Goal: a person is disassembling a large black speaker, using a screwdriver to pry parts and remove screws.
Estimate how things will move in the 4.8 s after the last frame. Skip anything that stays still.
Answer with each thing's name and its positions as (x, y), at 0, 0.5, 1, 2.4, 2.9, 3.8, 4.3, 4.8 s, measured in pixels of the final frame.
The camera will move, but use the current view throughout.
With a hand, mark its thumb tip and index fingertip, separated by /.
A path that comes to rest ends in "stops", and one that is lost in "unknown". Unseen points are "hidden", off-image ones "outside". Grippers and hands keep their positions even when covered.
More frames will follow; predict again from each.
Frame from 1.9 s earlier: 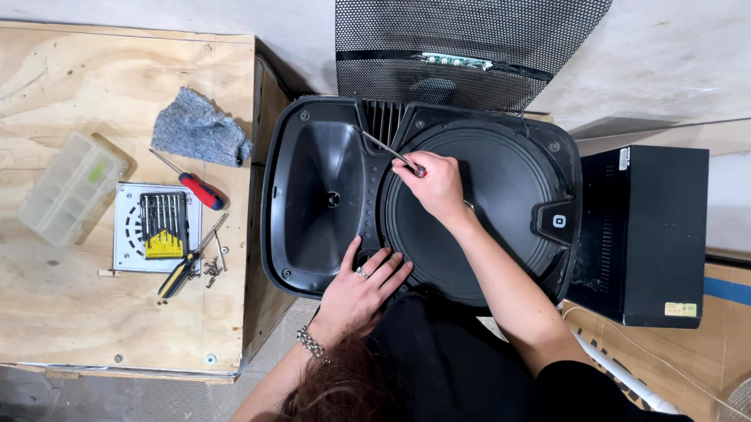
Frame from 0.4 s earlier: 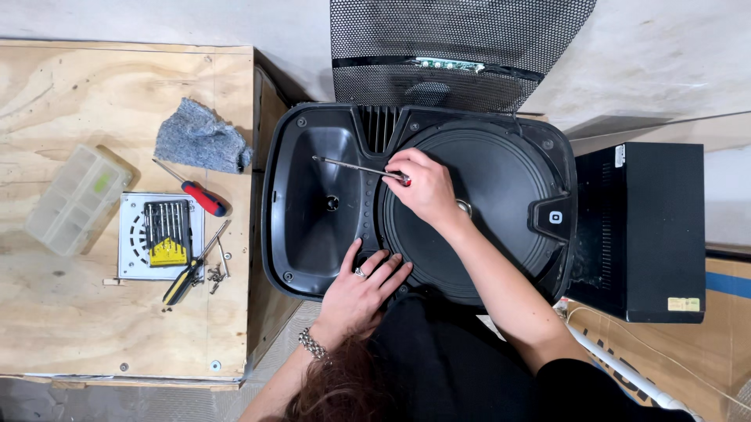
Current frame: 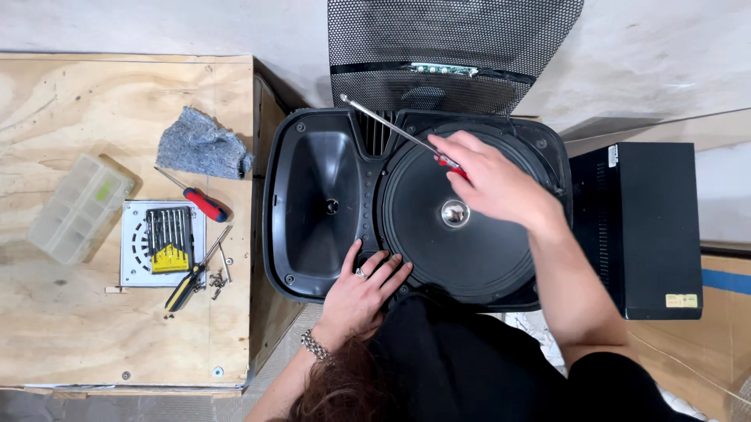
long screwdriver with translucent red handle: (417, 142) (452, 169) (445, 171) (447, 171) (468, 181) (472, 177) (469, 178) (463, 180)
left hand: (378, 307)/(408, 266) (379, 309)/(408, 266) (378, 307)/(408, 266) (394, 305)/(403, 254) (388, 186)/(388, 153) (388, 174)/(394, 166) stops
right hand: (455, 174)/(430, 141) (476, 173)/(476, 173) (461, 175)/(469, 179) (474, 177)/(471, 178) (503, 193)/(484, 183) (506, 189)/(491, 179) (498, 191)/(483, 181) (498, 190)/(477, 187)

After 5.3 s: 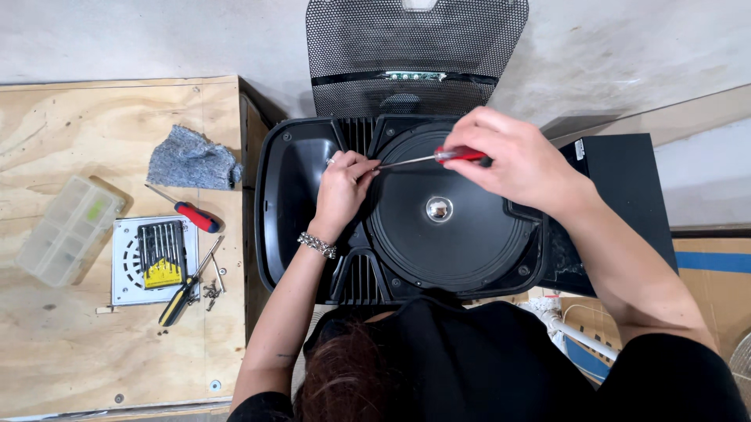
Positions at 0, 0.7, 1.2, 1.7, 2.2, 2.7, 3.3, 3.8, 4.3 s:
long screwdriver with translucent red handle: (432, 157) (399, 135) (397, 134) (392, 135) (392, 134) (389, 133) (385, 136) (394, 145) (381, 150)
left hand: (374, 171)/(379, 164) (371, 172)/(373, 165) (365, 171)/(373, 166) (368, 170)/(373, 165) (368, 169)/(374, 168) (366, 168)/(372, 166) (344, 164)/(347, 162) outside outside
right hand: (447, 162)/(443, 149) (398, 140)/(401, 125) (395, 139)/(399, 122) (388, 140)/(387, 123) (387, 138)/(387, 121) (384, 140)/(383, 123) (383, 135)/(384, 129) (398, 146)/(411, 135) (391, 142)/(387, 144)

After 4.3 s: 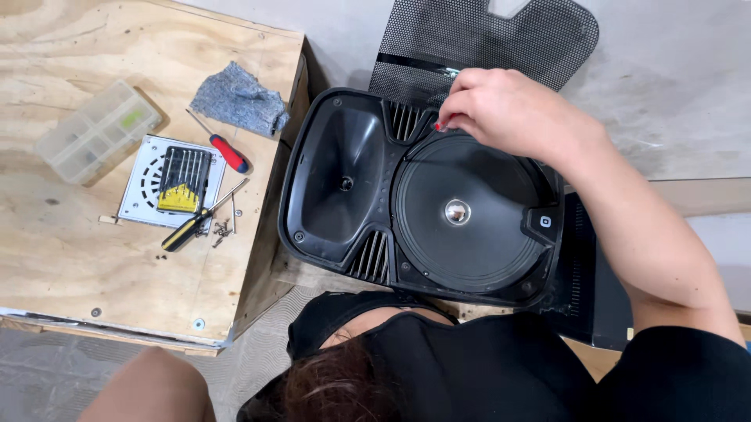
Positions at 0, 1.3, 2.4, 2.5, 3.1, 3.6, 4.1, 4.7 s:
right hand: (452, 121)/(445, 124) (468, 125)/(460, 122) (430, 119)/(467, 110) (439, 119)/(457, 111) (451, 115)/(437, 123) (457, 118)/(446, 128) (457, 122)/(436, 125) (450, 131)/(438, 133)

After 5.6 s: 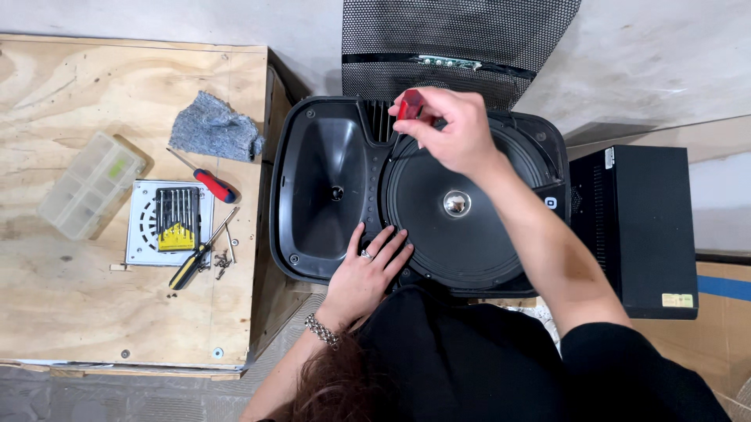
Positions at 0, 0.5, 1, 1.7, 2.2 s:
right hand: (395, 122)/(398, 110) (400, 122)/(390, 106) (405, 126)/(386, 107) (401, 130)/(388, 122) (401, 130)/(387, 119)

